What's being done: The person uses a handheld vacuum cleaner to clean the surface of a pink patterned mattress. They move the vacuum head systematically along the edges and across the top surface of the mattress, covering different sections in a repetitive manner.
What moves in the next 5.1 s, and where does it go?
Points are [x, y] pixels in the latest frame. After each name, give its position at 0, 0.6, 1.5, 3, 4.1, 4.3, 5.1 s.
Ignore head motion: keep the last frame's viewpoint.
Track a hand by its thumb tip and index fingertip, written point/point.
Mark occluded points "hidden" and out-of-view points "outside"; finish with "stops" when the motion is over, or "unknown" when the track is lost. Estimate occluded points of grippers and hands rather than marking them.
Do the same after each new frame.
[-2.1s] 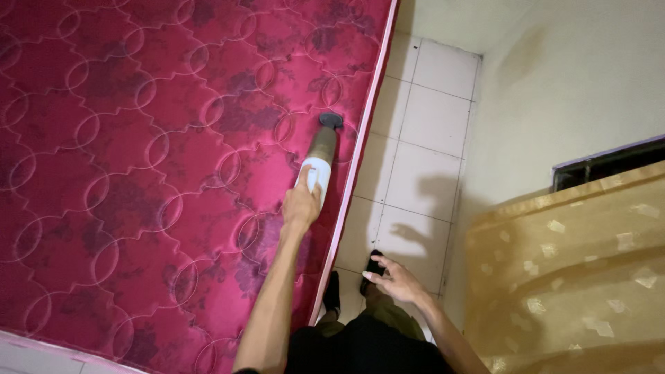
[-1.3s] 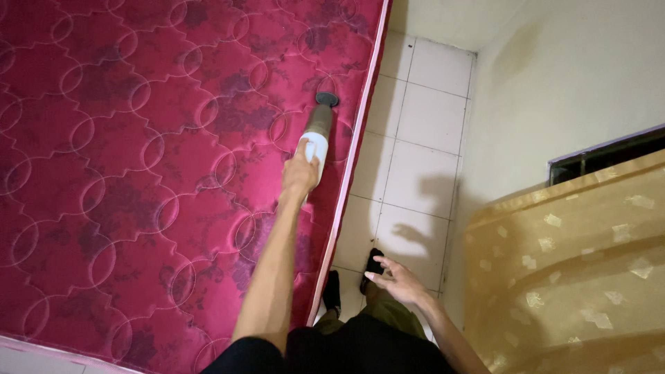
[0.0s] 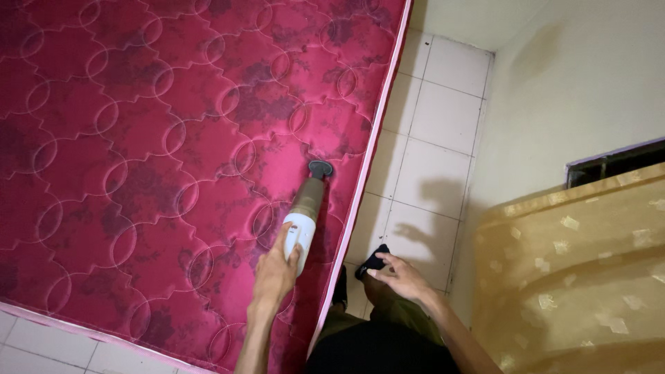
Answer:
white and gray handheld vacuum cleaner: [300, 219] [316, 168] [317, 128] [309, 195] [324, 108] [327, 98] [326, 96]
left hand: [297, 246]/[286, 221] [314, 192]/[305, 169] [317, 148]/[305, 127] [309, 220]/[297, 198] [324, 132]/[314, 109] [327, 120]/[317, 97] [326, 119]/[316, 97]
right hand: [371, 273]/[379, 255] [369, 272]/[377, 254] [371, 265]/[380, 250] [377, 257]/[382, 240] [376, 237]/[385, 222] [378, 237]/[388, 224] [380, 240]/[388, 227]

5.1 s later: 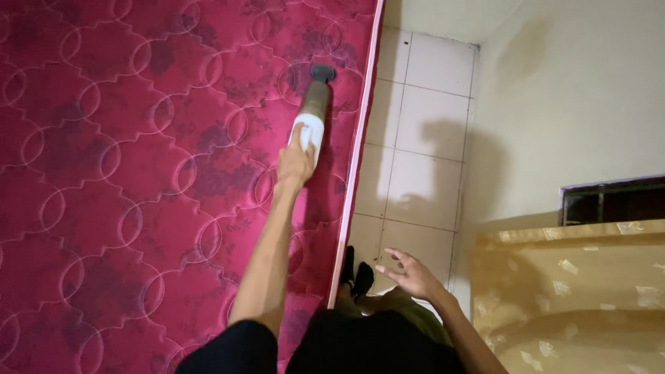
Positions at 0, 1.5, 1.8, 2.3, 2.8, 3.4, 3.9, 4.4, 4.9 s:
white and gray handheld vacuum cleaner: [310, 119] [308, 191] [317, 160] [326, 108] [322, 104] [305, 179] [303, 216] [316, 198] [324, 152]
left hand: [311, 145]/[299, 121] [306, 218]/[295, 193] [318, 186]/[305, 162] [328, 127]/[316, 103] [323, 125]/[311, 102] [303, 204]/[293, 180] [297, 245]/[287, 218] [313, 224]/[302, 198] [323, 176]/[310, 153]

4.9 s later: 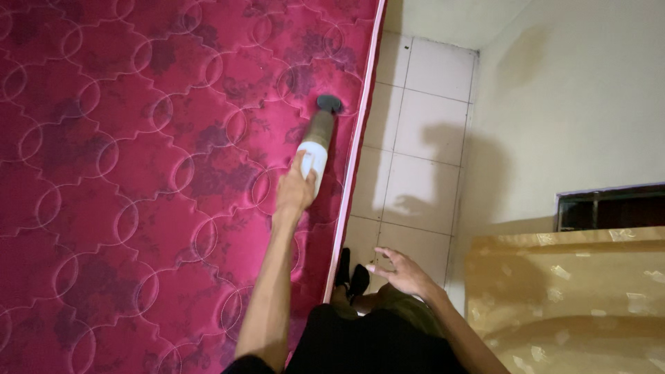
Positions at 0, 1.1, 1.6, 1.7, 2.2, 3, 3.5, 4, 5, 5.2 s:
white and gray handheld vacuum cleaner: [314, 148] [305, 119] [300, 182] [299, 192] [296, 219] [316, 162] [320, 107] [313, 103] [302, 221] [300, 228]
left hand: [312, 172]/[300, 148] [304, 143]/[292, 119] [298, 207]/[285, 183] [296, 217]/[284, 193] [290, 249]/[280, 222] [317, 188]/[305, 163] [322, 128]/[309, 104] [314, 127]/[300, 101] [296, 251]/[287, 226] [294, 256]/[284, 229]

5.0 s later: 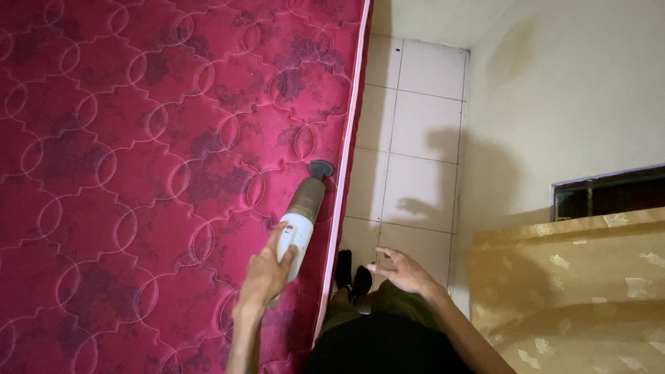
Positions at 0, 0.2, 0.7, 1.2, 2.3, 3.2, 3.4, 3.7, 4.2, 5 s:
white and gray handheld vacuum cleaner: [297, 219] [295, 226] [305, 194] [314, 136] [319, 148] [304, 233] [306, 237] [316, 217] [328, 165] [316, 163]
left hand: [292, 249]/[283, 225] [290, 253]/[280, 228] [303, 220]/[291, 197] [315, 161]/[302, 136] [319, 175]/[307, 151] [298, 263]/[289, 237] [301, 265]/[291, 239] [313, 245]/[301, 220] [325, 189]/[313, 165] [316, 189]/[303, 164]

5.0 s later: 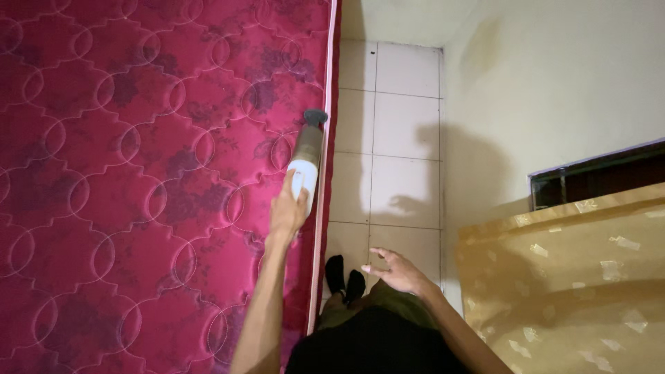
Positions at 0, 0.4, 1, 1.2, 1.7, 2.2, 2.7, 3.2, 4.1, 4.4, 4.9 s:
white and gray handheld vacuum cleaner: [303, 165] [289, 221] [305, 191] [306, 174] [313, 136] [305, 148] [301, 205] [293, 245] [316, 187] [317, 164] [317, 134]
left hand: [304, 191]/[291, 167] [285, 248]/[273, 225] [303, 215]/[290, 192] [305, 196]/[292, 172] [312, 158]/[300, 137] [305, 173]/[292, 149] [297, 233]/[284, 209] [287, 271]/[277, 247] [318, 211]/[303, 188] [317, 186]/[303, 163] [318, 156]/[302, 136]
right hand: [364, 270]/[373, 249] [365, 270]/[375, 249] [365, 266]/[373, 246] [365, 267]/[373, 247] [363, 266]/[374, 247] [365, 266]/[375, 248] [365, 270]/[377, 249] [367, 272]/[376, 250] [367, 253]/[374, 234] [368, 235]/[372, 218] [369, 207]/[375, 193]

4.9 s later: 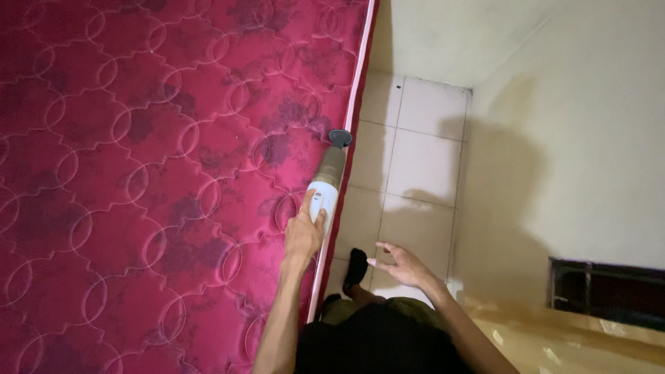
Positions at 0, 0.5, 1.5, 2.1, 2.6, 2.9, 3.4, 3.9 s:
white and gray handheld vacuum cleaner: [323, 188] [329, 156] [339, 104] [325, 153] [315, 197] [312, 215] [325, 177] [335, 132]
left hand: [322, 211]/[309, 188] [329, 179]/[316, 157] [339, 124]/[327, 102] [322, 179]/[309, 156] [310, 225]/[300, 198] [309, 244]/[297, 215] [322, 204]/[311, 180] [336, 154]/[322, 131]
right hand: [370, 263]/[377, 244] [371, 251]/[379, 234] [375, 244]/[383, 230] [362, 243]/[371, 227] [364, 246]/[372, 230] [362, 248]/[372, 232] [362, 247]/[372, 230] [365, 243]/[375, 228]

